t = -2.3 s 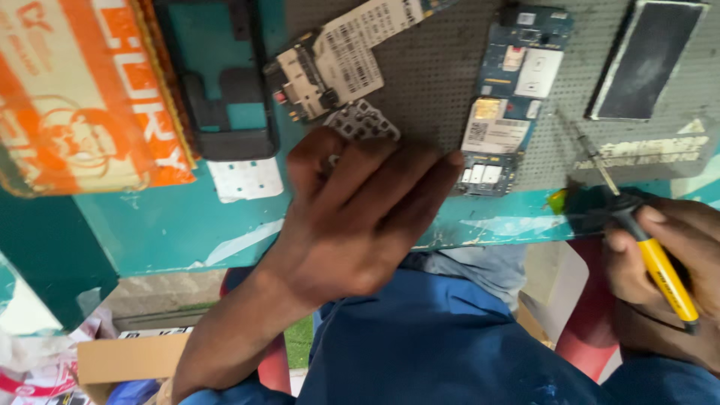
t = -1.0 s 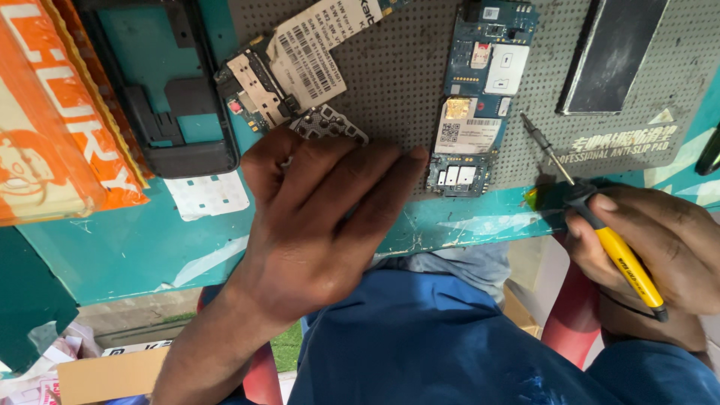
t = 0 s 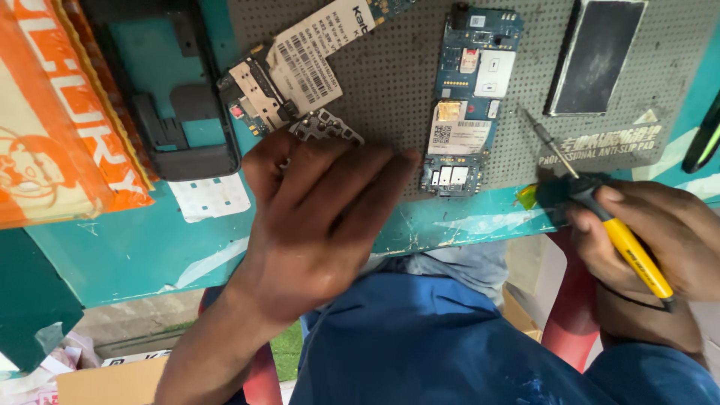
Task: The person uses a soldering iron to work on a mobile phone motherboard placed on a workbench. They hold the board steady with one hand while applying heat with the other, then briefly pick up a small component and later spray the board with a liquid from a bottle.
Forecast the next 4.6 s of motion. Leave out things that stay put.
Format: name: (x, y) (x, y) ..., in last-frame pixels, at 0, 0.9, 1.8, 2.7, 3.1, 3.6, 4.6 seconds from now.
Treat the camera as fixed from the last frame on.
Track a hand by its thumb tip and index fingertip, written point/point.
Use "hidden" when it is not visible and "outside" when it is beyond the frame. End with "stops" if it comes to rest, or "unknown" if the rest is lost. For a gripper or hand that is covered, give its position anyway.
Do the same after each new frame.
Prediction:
yellow-handled soldering iron: (602, 214) (590, 208) (590, 208) (613, 225) (568, 241) (574, 229) (568, 229)
left hand: (391, 195)/(403, 156) (388, 191)/(403, 152) (388, 192)/(403, 150) (386, 189)/(398, 155) (378, 200)/(386, 166) (376, 196)/(376, 164) (378, 184)/(387, 159)
right hand: (583, 210)/(611, 194) (571, 200)/(595, 185) (570, 199)/(596, 184) (582, 230)/(608, 211) (538, 249)/(557, 218) (551, 234)/(572, 209) (549, 229)/(566, 209)

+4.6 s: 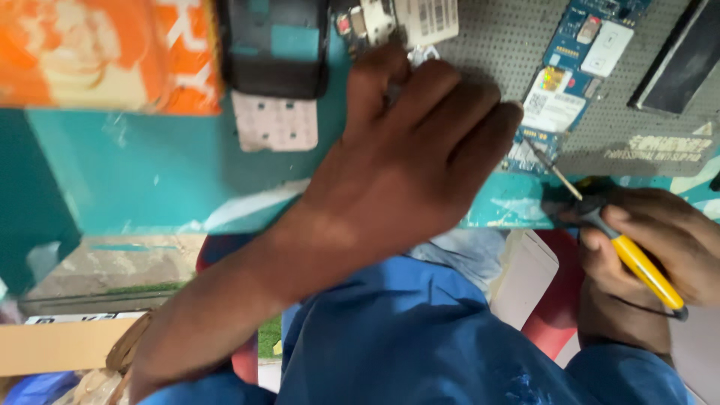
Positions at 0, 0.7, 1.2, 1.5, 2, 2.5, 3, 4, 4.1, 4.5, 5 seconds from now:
yellow-handled soldering iron: (608, 231) (618, 289) (620, 347) (658, 397) outside outside outside (685, 239) (679, 234) (673, 224) (671, 222)
small black wired component: hidden hidden hidden hidden hidden hidden (491, 65) (539, 75) (536, 78) stops
left hand: (463, 148)/(488, 119) (470, 177)/(475, 173) (442, 167)/(455, 164) (457, 176)/(471, 174) (507, 176)/(523, 184) (442, 129)/(456, 138) (459, 48)/(483, 49) (505, 61)/(547, 34) (505, 60)/(550, 34) (508, 65)/(544, 34) (508, 65)/(550, 34)
right hand: (586, 229)/(611, 210) (591, 271)/(606, 259) (585, 324)/(609, 321) (624, 369)/(670, 377) outside outside outside (636, 203)/(693, 185) (633, 202)/(684, 184) (622, 196)/(674, 175) (622, 199)/(668, 176)

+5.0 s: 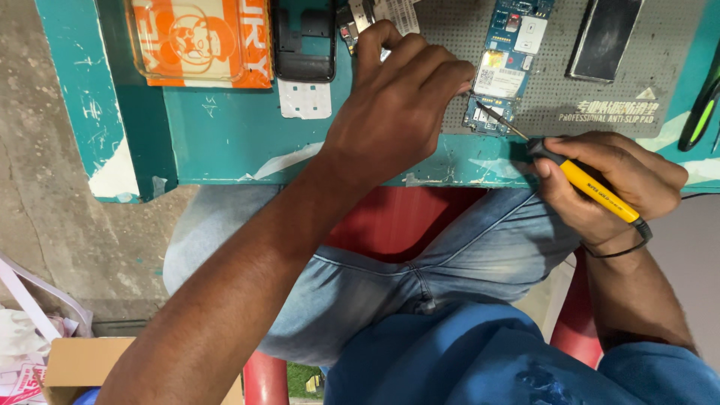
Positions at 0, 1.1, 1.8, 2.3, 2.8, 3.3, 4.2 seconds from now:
yellow-handled soldering iron: (561, 162) (616, 159) (593, 172) (587, 173) (581, 169) (583, 167) (586, 164)
left hand: (457, 87)/(469, 72) (451, 96)/(466, 82) stops
right hand: (534, 153)/(555, 138) (588, 155)/(599, 150) (564, 169)/(586, 153) (561, 174)/(577, 163) (557, 169)/(578, 154) (555, 166)/(570, 159) (563, 167)/(581, 164)

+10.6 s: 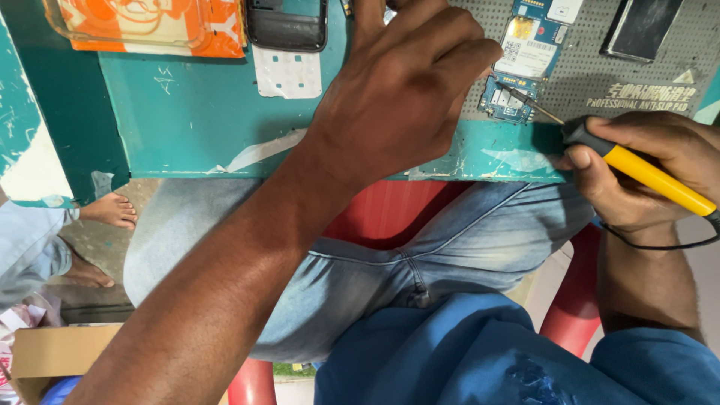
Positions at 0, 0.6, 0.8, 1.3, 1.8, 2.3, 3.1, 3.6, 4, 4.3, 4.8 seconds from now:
right hand: (578, 151)/(593, 140) (577, 148)/(603, 130) (578, 150)/(602, 131) (579, 145)/(604, 129) (578, 146)/(601, 131) (574, 146)/(602, 124) (576, 143)/(603, 122) (581, 148)/(609, 128) (580, 149)/(608, 129) (581, 148)/(607, 129) (581, 143)/(600, 129)

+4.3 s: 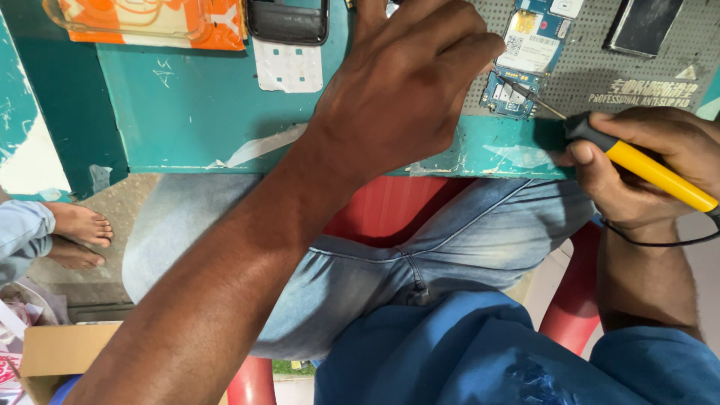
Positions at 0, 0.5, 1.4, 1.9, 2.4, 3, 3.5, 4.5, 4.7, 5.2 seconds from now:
yellow-handled soldering iron: (608, 144) (605, 144) (610, 146) (621, 143) (617, 146) (613, 218) (639, 203) (608, 157) (605, 163) (583, 164)
right hand: (578, 145)/(605, 127) (578, 141)/(598, 126) (585, 146)/(607, 131) (587, 144)/(611, 126) (588, 141)/(626, 130) (594, 177)/(639, 186) (624, 164)/(672, 174) (577, 157)/(620, 120) (571, 168)/(614, 125) (557, 170)/(583, 134)

